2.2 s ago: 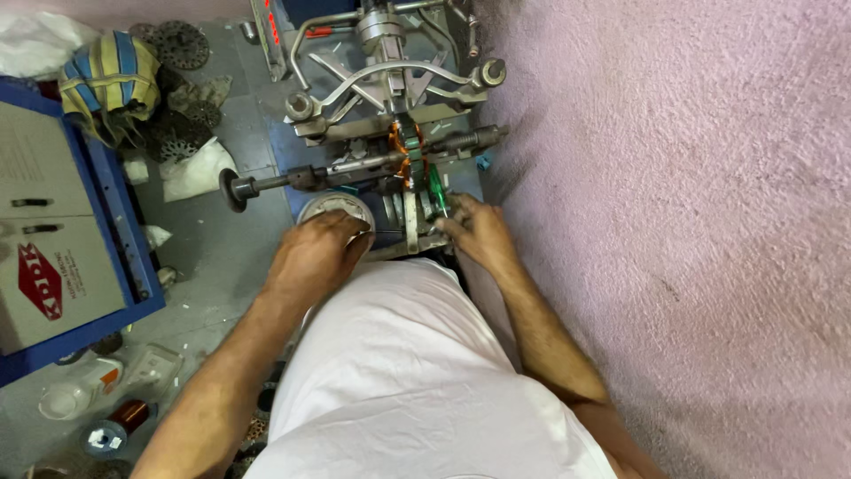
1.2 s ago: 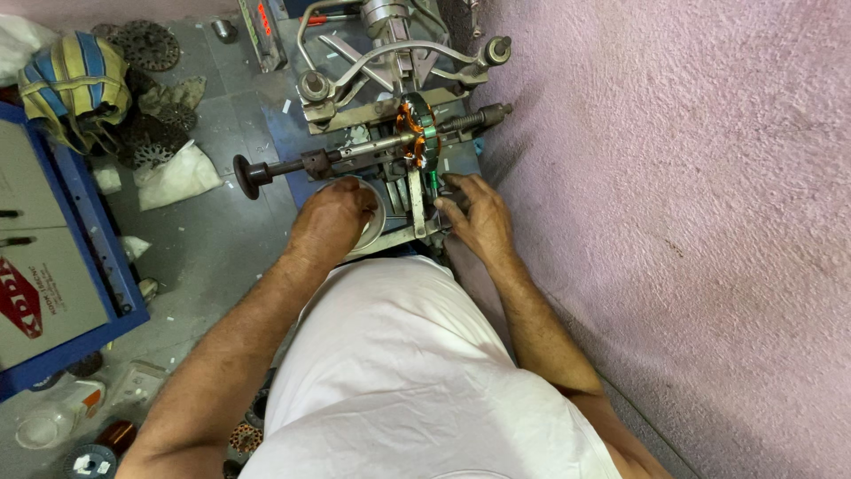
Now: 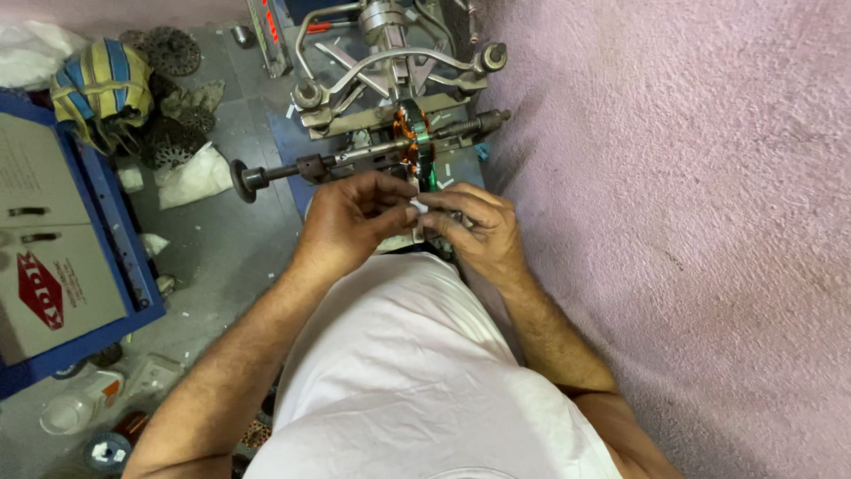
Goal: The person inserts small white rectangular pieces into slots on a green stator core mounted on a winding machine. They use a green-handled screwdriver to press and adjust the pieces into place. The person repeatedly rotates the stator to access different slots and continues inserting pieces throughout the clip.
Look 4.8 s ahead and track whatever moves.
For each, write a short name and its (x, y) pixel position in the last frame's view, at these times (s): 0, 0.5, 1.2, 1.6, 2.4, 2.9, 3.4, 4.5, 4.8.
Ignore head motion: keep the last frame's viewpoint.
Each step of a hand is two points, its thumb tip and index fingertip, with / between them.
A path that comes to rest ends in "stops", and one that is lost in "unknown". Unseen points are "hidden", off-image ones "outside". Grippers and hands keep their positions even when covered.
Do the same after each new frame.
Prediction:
small white insulation piece: (419, 206) (434, 204) (433, 146) (432, 144) (426, 145) (429, 145) (429, 148) hidden hidden
left hand: (412, 211)/(413, 193) (429, 212)/(424, 198) (414, 164)/(418, 106) (414, 159)/(421, 103) stops
right hand: (426, 220)/(423, 198) (441, 208)/(443, 195) (439, 154)/(443, 141) (439, 155)/(442, 140) (432, 154)/(429, 137) (436, 150)/(436, 140) (438, 153)/(439, 142) (434, 147)/(437, 142) (448, 162)/(447, 155)

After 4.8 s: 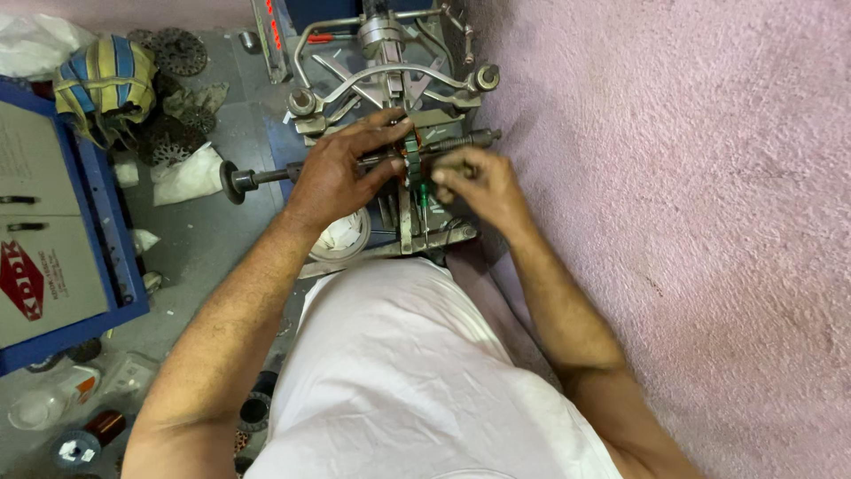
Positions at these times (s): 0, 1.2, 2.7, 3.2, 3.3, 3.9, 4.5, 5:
green-handled screwdriver: (424, 198) (431, 168) hidden hidden hidden (469, 198) (484, 134) (459, 121)
left hand: (403, 169)/(411, 124) (408, 179)/(412, 123) (400, 174)/(403, 120) (400, 171)/(404, 120) (400, 171)/(402, 112) (407, 194)/(388, 146) (410, 201)/(392, 153) (417, 204)/(394, 130)
right hand: (439, 176)/(438, 169) (448, 181)/(440, 163) (431, 164)/(434, 152) (430, 165)/(438, 161) (436, 161)/(446, 155) (475, 185)/(458, 161) (445, 146)/(445, 135) (427, 142)/(447, 110)

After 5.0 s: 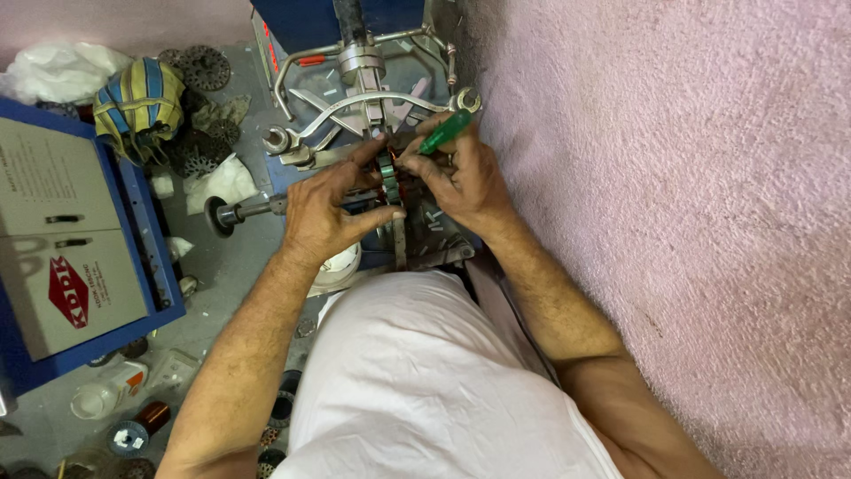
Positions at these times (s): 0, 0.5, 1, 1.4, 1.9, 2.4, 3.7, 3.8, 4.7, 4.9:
green-handled screwdriver: (440, 136) (451, 144) (448, 106) (447, 130) (463, 176) (425, 208) hidden hidden hidden (408, 206)
green stator core with copper windings: (390, 177) (390, 174) (389, 176) (387, 175) (387, 172) (387, 172) (372, 166) (373, 167) (349, 184) (349, 184)
left hand: (403, 221)/(377, 146) (406, 217)/(379, 135) (406, 221)/(380, 137) (403, 220)/(376, 137) (354, 230)/(341, 211) (355, 239)/(356, 235) (354, 241)/(357, 231) (354, 242)/(354, 232) (347, 239)/(351, 227) (349, 248)/(353, 236)
right hand: (411, 157)/(428, 124) (417, 158)/(436, 133) (422, 141)/(433, 101) (415, 157)/(436, 119) (441, 207)/(444, 190) (417, 227)/(430, 200) (382, 180)/(421, 183) (383, 179)/(422, 186) (375, 187)/(417, 167) (375, 243)/(384, 216)

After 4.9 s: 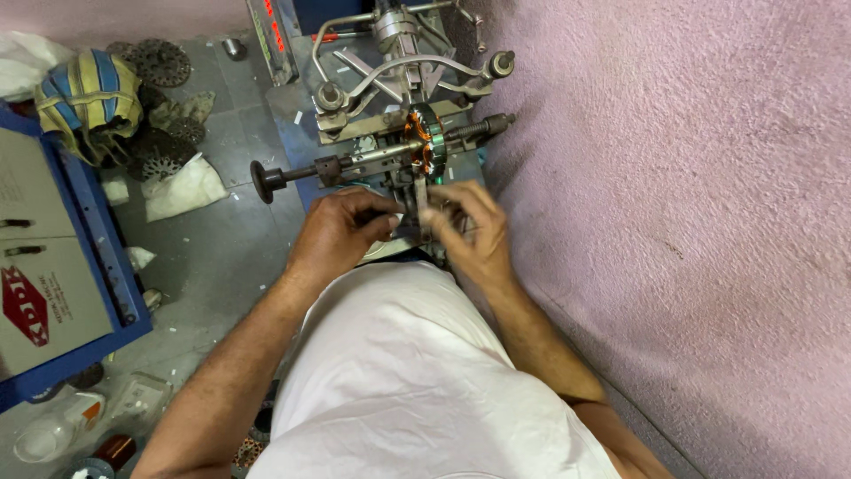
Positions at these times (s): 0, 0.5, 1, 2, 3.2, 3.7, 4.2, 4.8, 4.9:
green stator core with copper windings: (427, 140) (427, 140) (427, 140) (457, 134) (441, 145) (439, 140) (435, 146) stops
small white insulation piece: (399, 216) (421, 216) (426, 216) (451, 161) hidden (434, 157) (434, 162) hidden hidden
left hand: (396, 221)/(398, 210) (412, 222)/(416, 213) (419, 219)/(421, 212) (418, 139)/(426, 103) (418, 154)/(421, 124) (417, 167)/(425, 124) (417, 170)/(425, 129) stops
right hand: (424, 214)/(431, 188) (429, 225)/(429, 216) (434, 221)/(434, 217) (459, 166)/(456, 151) (437, 157)/(437, 144) (443, 164)/(441, 149) (436, 167)/(439, 158) (443, 167)/(443, 156) (444, 167)/(441, 156)

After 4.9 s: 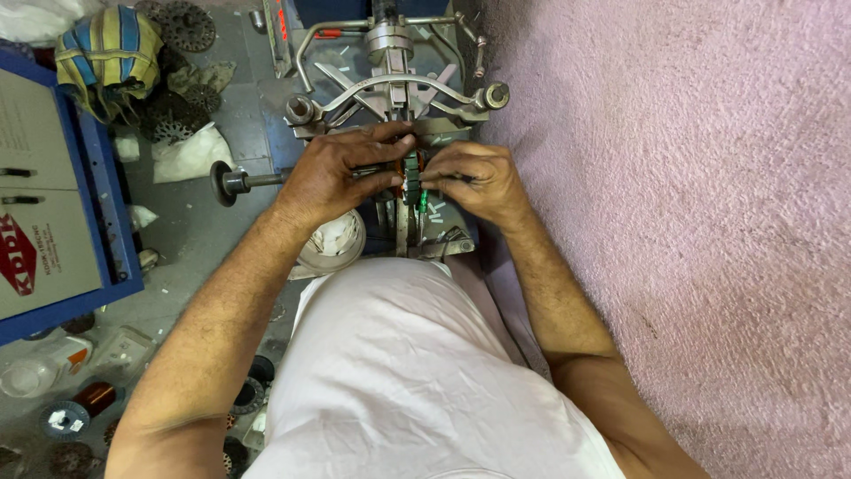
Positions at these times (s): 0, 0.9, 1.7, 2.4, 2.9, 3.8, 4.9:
green-handled screwdriver: (423, 204) (423, 204) (423, 204) (423, 204) (423, 204) (408, 263) (310, 168)
green stator core with copper windings: (411, 172) (405, 175) (405, 177) (410, 173) (408, 176) (366, 167) (359, 125)
left hand: (401, 183)/(412, 146) (396, 184)/(408, 148) (393, 185)/(406, 147) (398, 184)/(409, 145) (395, 180)/(417, 151) (349, 168)/(378, 160) (343, 133)/(373, 127)
right hand: (430, 182)/(428, 171) (423, 179)/(423, 173) (424, 173)/(425, 169) (425, 170)/(431, 165) (447, 200)/(452, 194) (409, 250)/(416, 241) (327, 156)/(352, 146)

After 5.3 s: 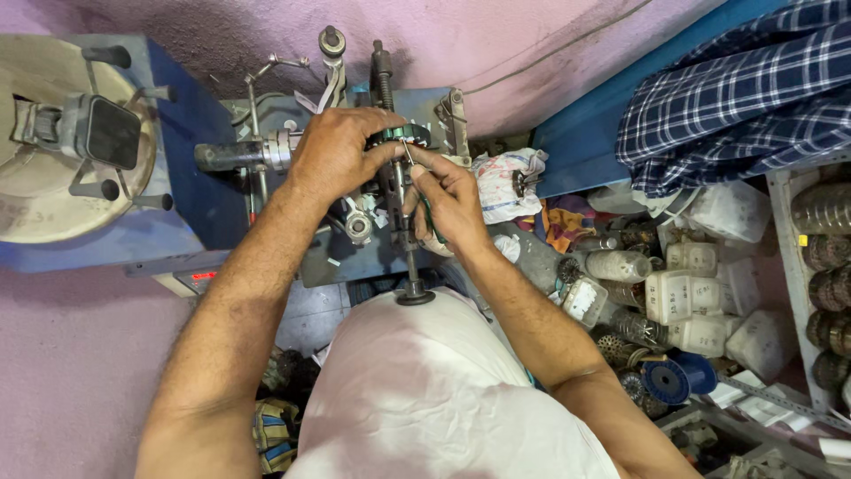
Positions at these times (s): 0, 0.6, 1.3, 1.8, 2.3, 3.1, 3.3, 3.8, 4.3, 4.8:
green-handled screwdriver: (424, 206) (407, 152) (416, 157) (415, 163) (410, 163) (420, 164) (425, 164) (438, 166) (450, 167) (454, 115)
left hand: (403, 152)/(401, 123) (398, 141)/(402, 120) (396, 157)/(400, 125) (397, 162)/(404, 130) (397, 161)/(403, 130) (404, 160)/(408, 125) (406, 157)/(410, 122) (403, 152)/(408, 122) (390, 157)/(398, 106) (392, 153)/(337, 121)
right hand: (415, 169)/(402, 148) (410, 169)/(404, 142) (420, 176)/(419, 147) (420, 178)/(417, 152) (419, 179)/(414, 153) (425, 182)/(418, 152) (428, 181)/(416, 147) (424, 182)/(416, 154) (450, 174)/(435, 152) (446, 118)/(427, 109)

